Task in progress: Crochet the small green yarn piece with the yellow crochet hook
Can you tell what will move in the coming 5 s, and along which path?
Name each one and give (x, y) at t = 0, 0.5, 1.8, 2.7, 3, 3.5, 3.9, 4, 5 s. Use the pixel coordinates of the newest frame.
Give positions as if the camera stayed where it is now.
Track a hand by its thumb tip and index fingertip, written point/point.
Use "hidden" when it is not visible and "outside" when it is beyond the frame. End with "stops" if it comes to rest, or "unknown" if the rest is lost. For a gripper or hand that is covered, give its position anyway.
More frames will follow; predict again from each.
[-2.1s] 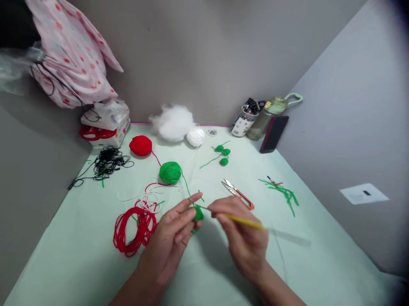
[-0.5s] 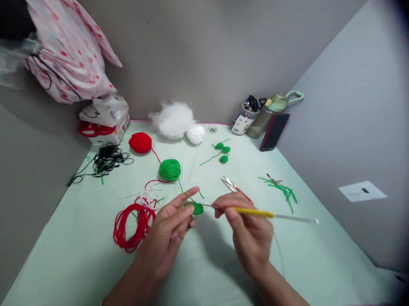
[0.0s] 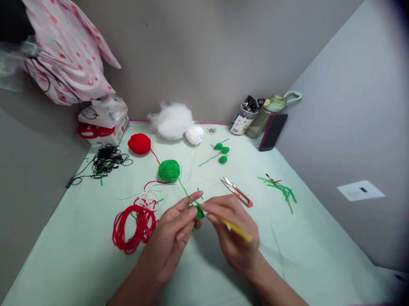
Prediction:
yellow crochet hook: (236, 229) (237, 197) (242, 213) (236, 199) (239, 194) (225, 257) (241, 207) (239, 212) (235, 195)
left hand: (199, 202)/(199, 191) (198, 203)/(197, 192) (202, 207)/(195, 187) (202, 207)/(200, 196) (198, 207)/(198, 197) (199, 210)/(191, 190) (198, 208)/(194, 191) (200, 208)/(195, 191) (196, 206)/(196, 198)
right hand: (212, 213)/(201, 207) (221, 197)/(211, 201) (213, 208)/(203, 210) (217, 201)/(209, 203) (224, 197)/(214, 205) (201, 227)/(188, 220) (216, 206)/(206, 210) (209, 211)/(199, 211) (221, 195)/(213, 202)

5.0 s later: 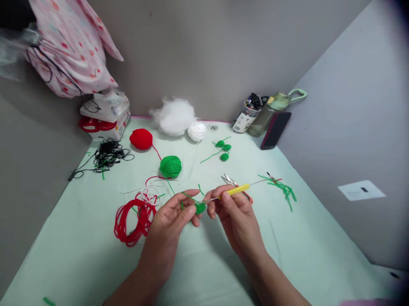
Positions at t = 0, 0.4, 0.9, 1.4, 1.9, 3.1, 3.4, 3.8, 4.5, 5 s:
yellow crochet hook: (236, 190) (245, 198) (228, 258) (241, 191) (244, 202) (244, 197) (239, 212) (231, 191) (239, 212) (243, 203)
small green crochet piece: (199, 208) (199, 208) (196, 204) (200, 208) (198, 208) (198, 209) (203, 211) (199, 221) (204, 212) (201, 211)
left hand: (198, 201)/(197, 194) (197, 203)/(196, 192) (196, 203)/(191, 190) (198, 203)/(197, 190) (196, 205)/(194, 190) (196, 203)/(196, 188) (202, 205)/(197, 186) (201, 214)/(205, 193) (204, 205)/(204, 188) (200, 202)/(198, 188)
right hand: (222, 190)/(214, 198) (223, 198)/(212, 205) (206, 221)/(193, 217) (223, 192)/(214, 199) (219, 201)/(209, 209) (223, 199)/(213, 203) (212, 205)/(203, 207) (222, 193)/(215, 203) (212, 206)/(201, 203) (221, 200)/(212, 201)

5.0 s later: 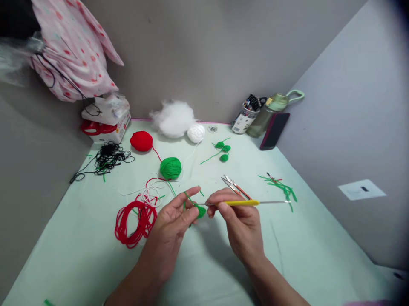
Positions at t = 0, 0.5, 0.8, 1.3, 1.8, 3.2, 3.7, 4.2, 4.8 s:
yellow crochet hook: (242, 203) (246, 218) (235, 205) (242, 196) (250, 212) (244, 210) (239, 212) (238, 206) (244, 202)
left hand: (200, 203)/(197, 189) (200, 202)/(201, 191) (204, 210)/(199, 190) (197, 208)/(196, 191) (197, 207)/(193, 191) (204, 203)/(201, 188) (201, 205)/(195, 191) (203, 208)/(189, 180) (199, 208)/(188, 182)
right hand: (220, 201)/(211, 202) (217, 209)/(205, 207) (213, 202)/(204, 204) (223, 199)/(213, 205) (219, 210)/(208, 214) (214, 206)/(202, 202) (213, 205)/(204, 206) (215, 205)/(206, 207) (223, 203)/(212, 208)

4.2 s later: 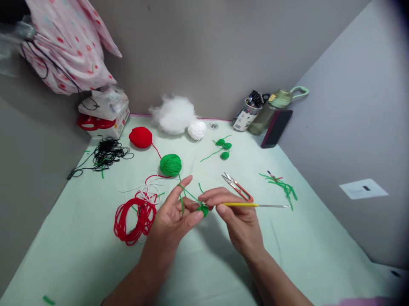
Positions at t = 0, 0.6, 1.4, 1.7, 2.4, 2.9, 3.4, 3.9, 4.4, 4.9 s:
yellow crochet hook: (241, 205) (247, 200) (241, 205) (245, 220) (242, 192) (247, 221) (241, 207) (242, 200) (238, 189) (216, 250)
small green crochet piece: (203, 210) (198, 210) (199, 208) (198, 210) (199, 209) stops
left hand: (204, 206)/(190, 177) (200, 206)/(189, 179) (202, 204)/(196, 184) (199, 201)/(199, 188) (199, 206)/(197, 190) (197, 207)/(193, 189) (199, 202)/(195, 185) (198, 203)/(198, 187) (200, 206)/(199, 193) (201, 206)/(195, 185)
right hand: (216, 203)/(207, 205) (225, 201)/(213, 207) (213, 203)/(202, 205) (214, 210)/(202, 206) (224, 195)/(213, 203) (214, 214)/(199, 213) (216, 202)/(205, 204) (218, 200)/(209, 201) (223, 192)/(213, 200) (208, 217)/(194, 213)

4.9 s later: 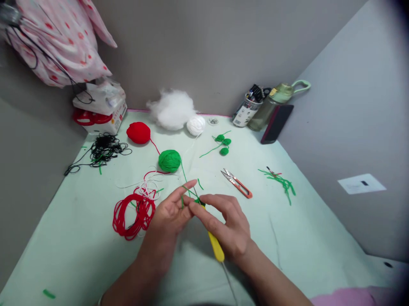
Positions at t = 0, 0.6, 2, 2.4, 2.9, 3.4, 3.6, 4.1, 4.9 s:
yellow crochet hook: (215, 245) (236, 194) (237, 185) (243, 189) (235, 186) (239, 190) (237, 189) (241, 189) (252, 194)
left hand: (201, 201)/(194, 181) (198, 200)/(195, 180) (199, 201)/(197, 184) (197, 201)/(196, 185) (197, 196)/(199, 184) (201, 202)/(197, 184) (201, 202)/(196, 182) (201, 202)/(198, 184) (198, 201)/(198, 195)
right hand: (208, 212)/(193, 208) (215, 193)/(205, 197) (223, 184)/(215, 194) (225, 189)/(214, 197) (220, 186)/(209, 192) (221, 192)/(209, 195) (220, 190)/(209, 196) (223, 190)/(211, 195) (230, 193)/(217, 196)

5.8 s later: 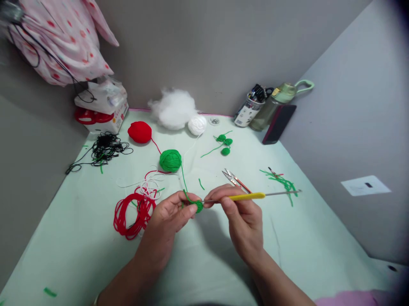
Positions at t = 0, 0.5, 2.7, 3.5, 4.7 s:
yellow crochet hook: (247, 196) (232, 186) (303, 242) (284, 231) (275, 228)
small green crochet piece: (197, 206) (203, 209) (275, 282) (256, 271) (253, 272)
left hand: (200, 204)/(197, 203) (203, 205)/(200, 200) (207, 240)/(206, 210) (103, 234)/(167, 229) (191, 231)/(187, 223)
right hand: (224, 196)/(212, 201) (218, 190)/(209, 199) (309, 255)/(264, 243) (290, 251)/(252, 236) (277, 243)/(247, 236)

